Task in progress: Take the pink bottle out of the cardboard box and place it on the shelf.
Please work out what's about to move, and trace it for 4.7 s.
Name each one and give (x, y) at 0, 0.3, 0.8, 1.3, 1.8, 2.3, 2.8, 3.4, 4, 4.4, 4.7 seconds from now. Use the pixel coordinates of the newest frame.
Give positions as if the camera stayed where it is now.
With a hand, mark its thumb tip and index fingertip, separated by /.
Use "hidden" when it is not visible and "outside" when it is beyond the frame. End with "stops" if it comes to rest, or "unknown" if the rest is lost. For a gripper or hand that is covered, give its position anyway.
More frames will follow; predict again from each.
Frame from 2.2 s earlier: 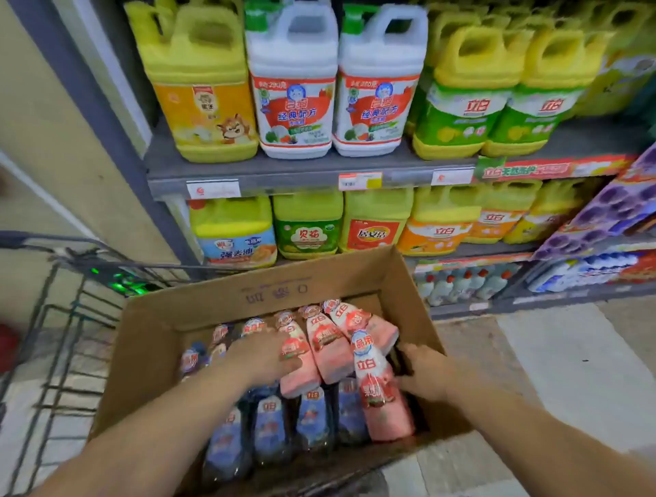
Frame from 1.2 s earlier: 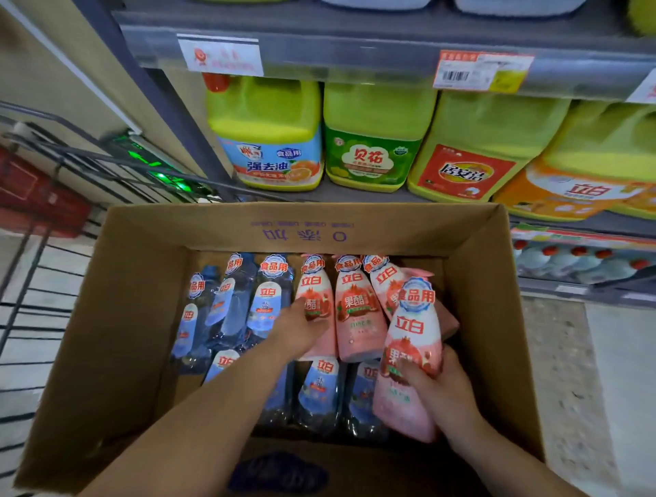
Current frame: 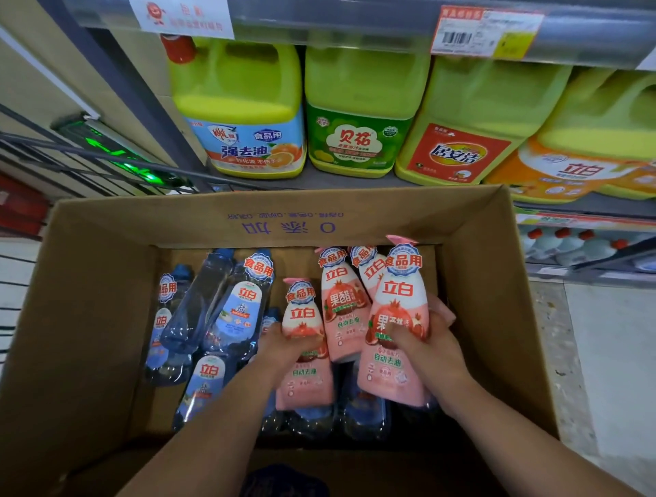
pink pump bottle of dish soap: (397, 327) (387, 335) (463, 307) hidden hidden hidden hidden hidden hidden hidden hidden
pink pump bottle of dish soap: (303, 346) (295, 360) (303, 293) outside hidden hidden hidden hidden hidden hidden hidden
left hand: (324, 344)/(304, 335) (318, 359)/(290, 327) (347, 296)/(297, 232) outside unknown
right hand: (384, 321)/(403, 306) (373, 338)/(395, 310) (447, 310)/(470, 287) unknown

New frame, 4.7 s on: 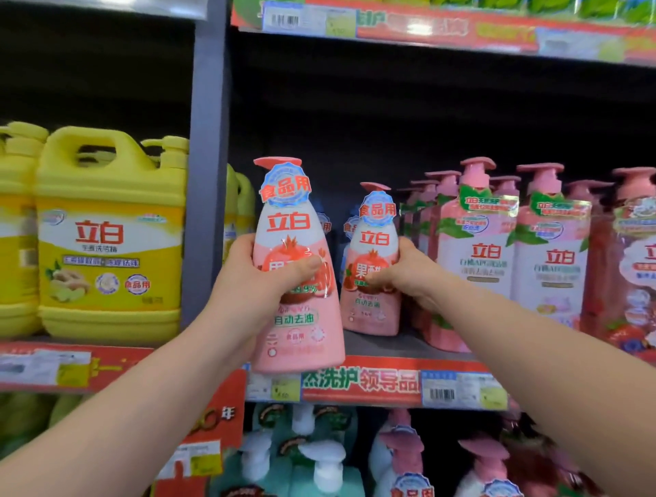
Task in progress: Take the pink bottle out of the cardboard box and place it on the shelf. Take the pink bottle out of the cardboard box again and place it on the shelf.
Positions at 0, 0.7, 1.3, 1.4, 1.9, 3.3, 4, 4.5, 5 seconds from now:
pink pump bottle of dish soap: (294, 268) (378, 266) (382, 270) (384, 270) (390, 267) (383, 356) hidden hidden hidden
left hand: (318, 262)/(285, 242) (409, 269)/(372, 230) (389, 312)/(379, 255) (392, 310)/(381, 254) (399, 304)/(384, 254) outside unknown
right hand: (362, 284)/(377, 251) (361, 237)/(372, 206) (374, 258)/(385, 217) (377, 257)/(391, 216) (393, 256)/(401, 205) outside unknown

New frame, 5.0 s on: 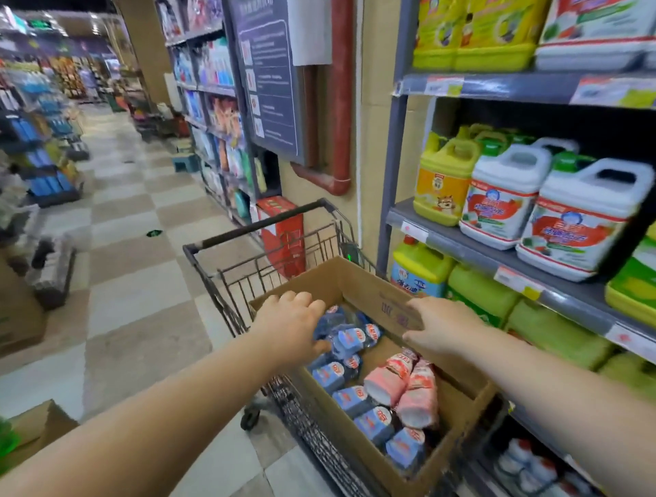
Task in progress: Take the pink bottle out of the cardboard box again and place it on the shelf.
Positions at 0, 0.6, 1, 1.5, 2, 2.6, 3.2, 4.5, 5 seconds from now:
pink pump bottle of dish soap: (391, 377) (391, 377) (391, 377) (392, 375) (388, 376) (380, 365) (367, 361) hidden hidden
pink pump bottle of dish soap: (419, 394) (419, 394) (419, 394) (420, 390) (418, 387) (407, 381) (398, 376) hidden hidden
left hand: (332, 339)/(320, 307) (363, 322)/(365, 300) (381, 340)/(378, 325) (397, 373)/(395, 369) (399, 375)/(391, 372) (393, 360)/(386, 354) (376, 353)/(370, 353) unknown
right hand: (397, 331)/(403, 302) (416, 340)/(431, 330) (421, 355)/(432, 356) (409, 381)/(428, 394) (411, 378)/(425, 386) (404, 365)/(412, 379) (395, 361)/(407, 375) unknown

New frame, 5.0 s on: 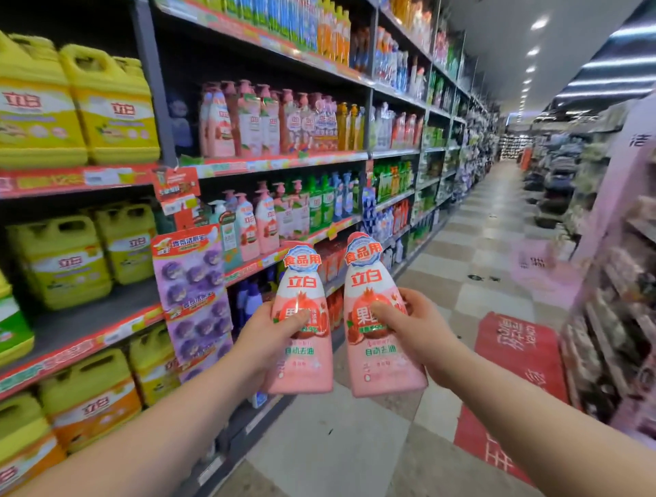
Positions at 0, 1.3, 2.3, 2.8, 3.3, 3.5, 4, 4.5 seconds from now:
pink pump bottle of dish soap: (300, 323) (292, 181) (206, 123) (213, 129) (216, 128) (217, 128) stops
pink pump bottle of dish soap: (377, 319) (327, 167) (228, 124) (236, 128) (236, 128) stops
left hand: (311, 314)/(304, 312) (295, 174)/(288, 174) (206, 118)/(201, 117) (210, 125)/(208, 124) (212, 124)/(209, 124) (213, 124)/(211, 124) (214, 122)/(210, 121) (216, 121)/(211, 117)
right hand: (369, 306)/(377, 298) (323, 164)/(324, 158) (225, 123)/(224, 116) (226, 141)/(234, 103) (231, 153)/(217, 130) (230, 153)/(217, 131) (226, 152)/(213, 130) (224, 144)/(211, 127)

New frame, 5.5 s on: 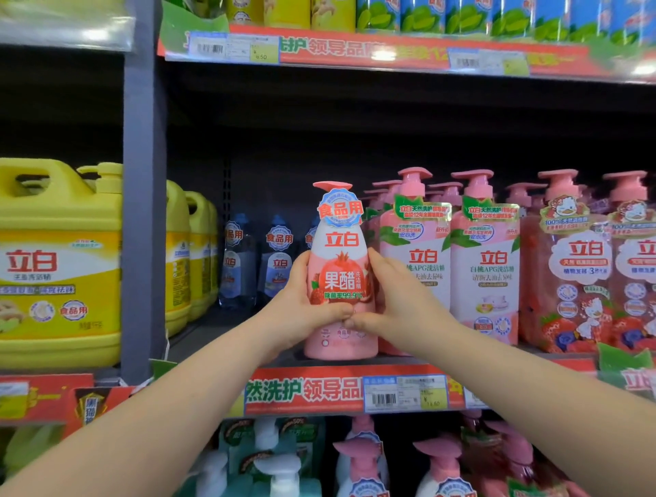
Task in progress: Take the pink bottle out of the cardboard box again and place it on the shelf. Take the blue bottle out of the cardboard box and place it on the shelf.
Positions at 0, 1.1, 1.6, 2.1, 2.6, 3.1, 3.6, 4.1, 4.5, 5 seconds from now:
pink pump bottle of dish soap: (340, 277) (343, 279) (345, 278) (345, 279) (335, 299) (335, 299) hidden hidden hidden hidden
left hand: (353, 310)/(329, 253) (355, 317)/(332, 259) (352, 320)/(330, 259) (350, 323)/(334, 276) (291, 330)/(276, 297) outside unknown
right hand: (336, 317)/(354, 244) (342, 320)/(364, 247) (349, 335)/(368, 257) (358, 328)/(365, 259) (325, 340)/(309, 295) outside unknown

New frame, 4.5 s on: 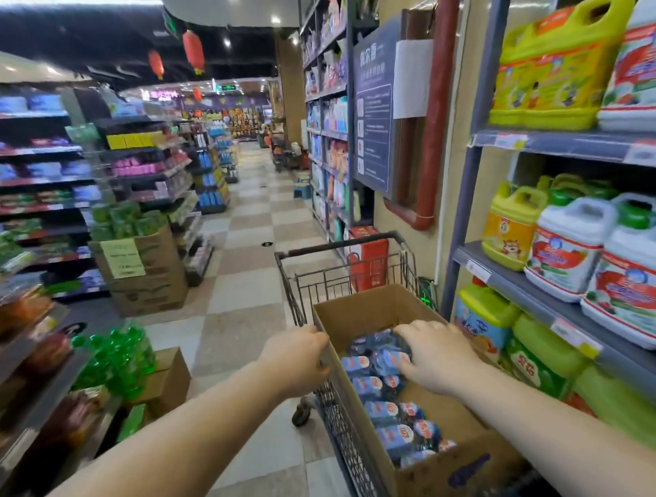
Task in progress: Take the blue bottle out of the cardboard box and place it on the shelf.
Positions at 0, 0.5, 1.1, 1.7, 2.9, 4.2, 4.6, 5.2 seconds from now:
clear blue bottle of dish soap: hidden (373, 331) (373, 331) (392, 336) (384, 367) (407, 336) (428, 418) hidden
clear blue bottle of dish soap: hidden (395, 361) (395, 361) (395, 361) (397, 389) (400, 365) (375, 488) hidden
left hand: (333, 358)/(327, 344) (334, 324)/(329, 316) (363, 319)/(367, 311) (392, 332)/(385, 333) (394, 366)/(386, 357) (406, 336)/(417, 335) (416, 430)/(434, 422) unknown
right hand: (391, 354)/(390, 321) (385, 340)/(395, 320) (400, 349)/(414, 342) (403, 356)/(416, 364) (403, 378)/(404, 395) (413, 362)/(421, 376) (400, 488)/outside unknown

